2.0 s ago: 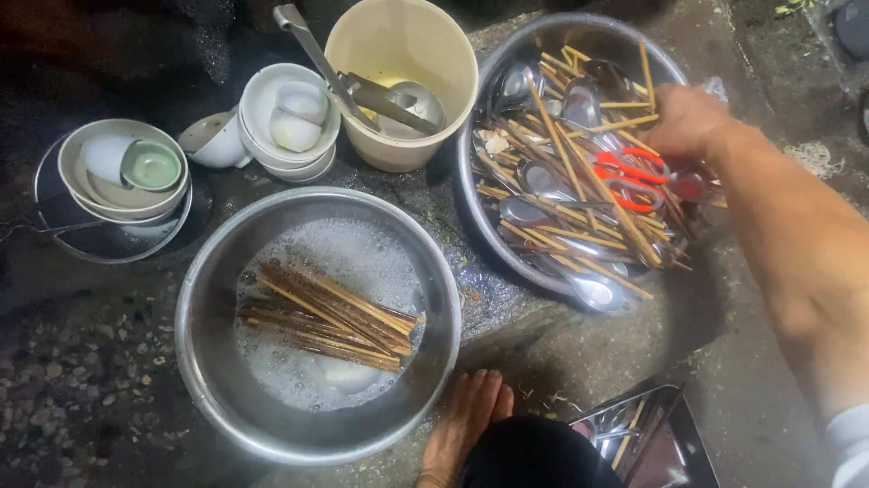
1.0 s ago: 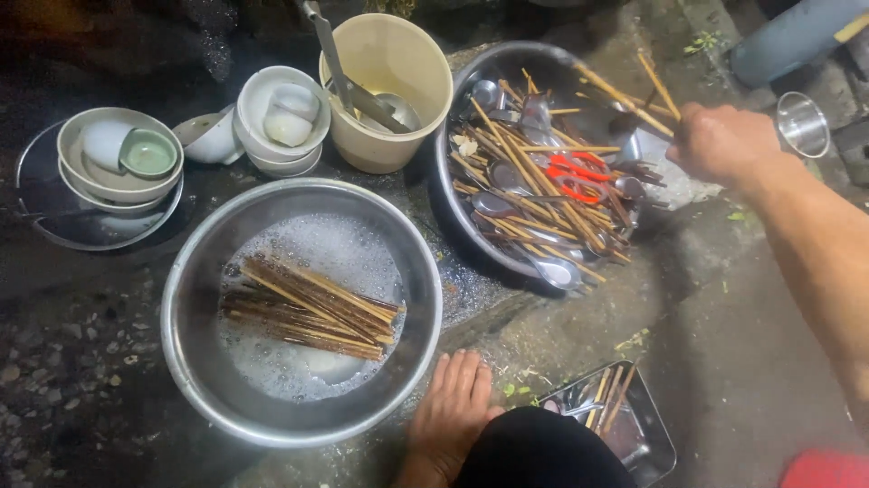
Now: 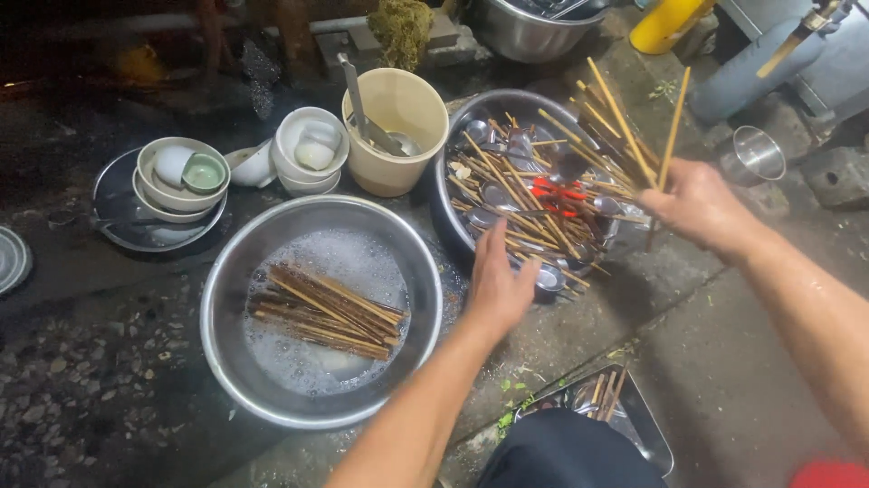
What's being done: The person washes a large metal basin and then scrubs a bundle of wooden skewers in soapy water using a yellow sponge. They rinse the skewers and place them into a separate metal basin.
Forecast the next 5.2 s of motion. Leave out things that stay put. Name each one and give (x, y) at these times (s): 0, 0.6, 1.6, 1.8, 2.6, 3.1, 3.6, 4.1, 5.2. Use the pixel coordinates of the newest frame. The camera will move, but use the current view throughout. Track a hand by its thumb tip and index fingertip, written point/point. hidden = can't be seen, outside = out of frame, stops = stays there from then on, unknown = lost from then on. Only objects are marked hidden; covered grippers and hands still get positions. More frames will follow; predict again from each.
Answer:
handful of wooden chopsticks: (633, 149) (543, 244) hidden hidden hidden hidden hidden hidden hidden
metal spoon: hidden (474, 252) (403, 334) (499, 269) hidden hidden hidden hidden hidden
few wooden chopsticks: (607, 394) (607, 394) (607, 394) (607, 394) (599, 425) (608, 451) (452, 273) (350, 280) hidden
left hand: (532, 260)/(501, 219) (472, 259)/(472, 249) (370, 326)/(379, 320) (398, 309)/(381, 266) (354, 342)/(337, 299) (343, 352)/(324, 316) (348, 349)/(326, 320) (370, 332)/(337, 303) (364, 356)/(334, 325)
right hand: (641, 196)/(642, 197) (552, 283)/(549, 280) (425, 340)/(412, 326) (517, 275)/(513, 287) (592, 421)/(604, 437) (601, 425)/(600, 415) (432, 290)/(440, 279) (399, 276)/(390, 254) (528, 209)/(534, 212)

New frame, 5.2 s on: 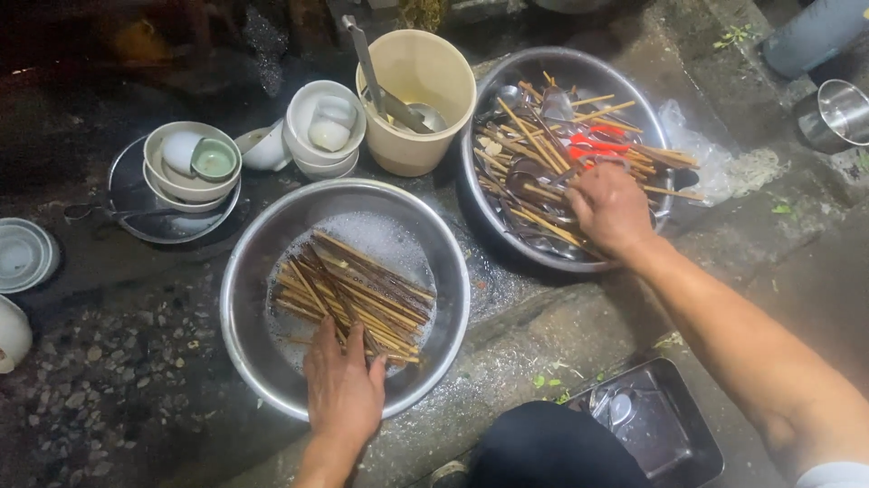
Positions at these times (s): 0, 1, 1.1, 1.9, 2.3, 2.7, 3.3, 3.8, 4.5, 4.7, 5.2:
large bundle of wooden chopsticks: (353, 298) (351, 301) (350, 299) (350, 299) (348, 299) (343, 306) (343, 306) (343, 306) (343, 306) (343, 306) (336, 316)
handful of wooden chopsticks: (563, 183) (576, 187) (581, 186) (632, 151) (676, 143) (593, 192) (620, 152) (592, 254) (436, 303) (377, 298) hidden
metal spoon: hidden hidden hidden (753, 211) (809, 230) (663, 302) (557, 328) hidden hidden hidden hidden
left hand: (386, 355)/(355, 322) (385, 357)/(357, 324) (385, 357)/(357, 325) (387, 358)/(358, 325) (378, 354)/(360, 326) (521, 314)/(503, 287) (538, 363)/(540, 346) (599, 293)/(524, 222) (462, 301)/(433, 291) (372, 269)/(355, 285) (338, 288)/(333, 316)
right hand: (566, 193)/(573, 196) (559, 200)/(571, 183) (570, 194)/(582, 186) (651, 171)/(654, 167) (691, 162)/(720, 164) (591, 222)/(580, 196) (587, 172)/(594, 185) (588, 279)/(582, 278) (460, 367)/(457, 323) (403, 339)/(408, 312) (344, 324)/(355, 288)

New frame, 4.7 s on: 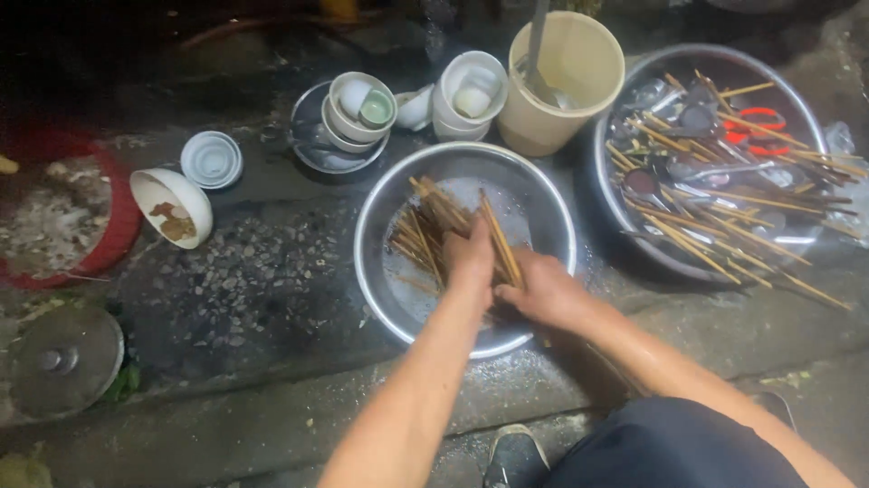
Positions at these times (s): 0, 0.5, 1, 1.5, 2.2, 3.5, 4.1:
large bundle of wooden chopsticks: (428, 244) (435, 258) (451, 247) (452, 246) (447, 256) (456, 246) (455, 242)
handful of wooden chopsticks: hidden hidden hidden hidden hidden (719, 229) (720, 203)
left hand: (486, 213)/(461, 231) (447, 229)/(433, 258) (437, 231)/(415, 246) (426, 236)/(413, 256) (451, 242)/(440, 255) (497, 264)/(477, 225) (486, 313)/(461, 278)
right hand: (491, 292)/(499, 270) (441, 266)/(454, 239) (451, 238)/(482, 214) (461, 233)/(490, 212) (445, 251)/(463, 227) (639, 248)/(646, 215) (723, 216)/(717, 207)

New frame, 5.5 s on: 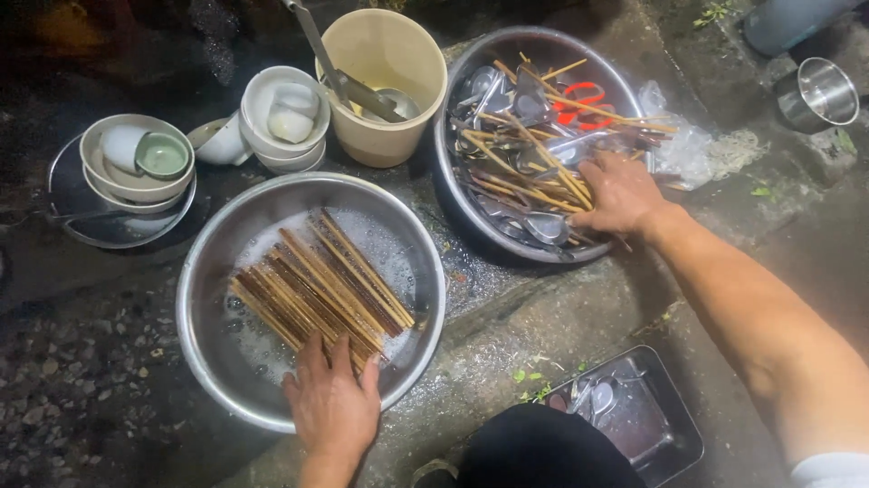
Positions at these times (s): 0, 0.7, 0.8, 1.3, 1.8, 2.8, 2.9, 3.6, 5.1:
large bundle of wooden chopsticks: (323, 291) (320, 293) (320, 292) (318, 297) (317, 300) (301, 322) (301, 322) (307, 303) (321, 294)
handful of wooden chopsticks: (577, 187) (607, 172) (615, 169) (674, 219) (648, 175) (412, 256) (381, 235) (323, 282) hidden
left hand: (375, 356)/(343, 337) (377, 356)/(345, 338) (377, 358)/(345, 339) (376, 359)/(344, 338) (372, 360)/(344, 336) (443, 278)/(415, 257) (415, 266)/(387, 241) (310, 301)/(260, 274) (321, 267)/(334, 285)
right hand: (570, 223)/(584, 176) (620, 195)/(629, 190) (627, 194)/(635, 190) (697, 260)/(703, 272) (634, 225)/(629, 218) (420, 345)/(423, 330) (383, 320)/(389, 306) (364, 320)/(371, 298) (332, 313)/(347, 267)

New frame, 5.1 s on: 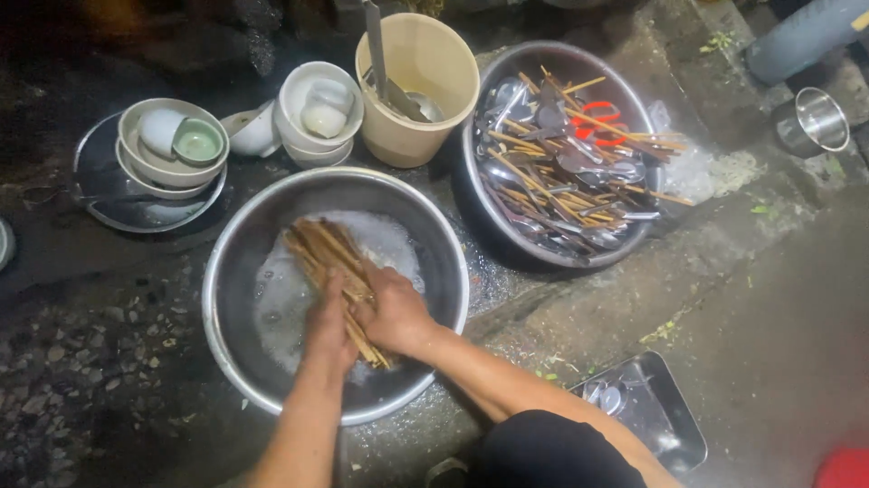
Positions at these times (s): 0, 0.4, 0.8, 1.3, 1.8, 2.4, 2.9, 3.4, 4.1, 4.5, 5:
large bundle of wooden chopsticks: (339, 287) (342, 291) (335, 296) (340, 296) (338, 299) (321, 301) (333, 305) (329, 296) (353, 280) stops
handful of wooden chopsticks: hidden hidden hidden hidden hidden hidden hidden hidden (561, 193) (560, 196) (587, 171)
left hand: (341, 261)/(349, 281) (357, 263)/(334, 288) (330, 310)/(300, 314) (363, 299)/(331, 292) (349, 266)/(330, 290) (303, 295)/(290, 311) (344, 284)/(318, 312) (349, 297)/(279, 286) (382, 302)/(328, 270) stops
right hand: (350, 307)/(363, 263) (350, 301)/(371, 263) (375, 296)/(394, 251) (350, 314)/(363, 263) (348, 291)/(347, 282) (349, 310)/(361, 261) (354, 299)/(358, 292) (394, 305)/(386, 279) (571, 222)/(572, 198) (559, 218)/(570, 211) (590, 191)/(603, 188)

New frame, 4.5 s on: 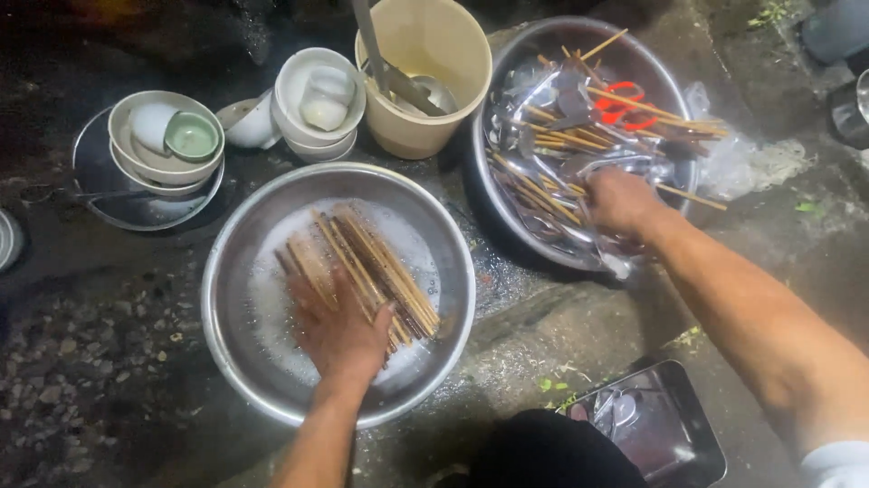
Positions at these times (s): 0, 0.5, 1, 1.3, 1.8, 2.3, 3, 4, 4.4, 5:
large bundle of wooden chopsticks: (358, 279) (356, 278) (355, 285) (354, 286) (353, 296) (353, 296) (353, 296) (367, 284) (378, 278) (368, 269)
handful of wooden chopsticks: (584, 190) (614, 165) (645, 157) (698, 162) (636, 229) (573, 310) (505, 307) (328, 278) hidden hidden
metal spoon: hidden hidden hidden hidden (594, 253) (499, 275) (519, 325) hidden hidden hidden
metal spoon: hidden (685, 228) (705, 248) (706, 251) (710, 256) (714, 262) (714, 262) (714, 262) (714, 262) (689, 220)
left hand: (387, 304)/(335, 269) (387, 304)/(333, 268) (387, 308)/(332, 266) (386, 312)/(330, 266) (517, 290)/(500, 270) (481, 248)/(490, 258) (539, 291)/(519, 285) (339, 285)/(313, 275) (409, 291)/(316, 282) (406, 276)/(312, 269)
right hand: (581, 213)/(594, 206) (617, 187)/(632, 183) (665, 186)/(671, 180) (730, 200)/(743, 213) (641, 277)/(638, 285) (555, 356)/(564, 379) (495, 343)/(500, 343) (638, 138)/(639, 113) (606, 452)/(618, 433) (683, 219)/(689, 214)

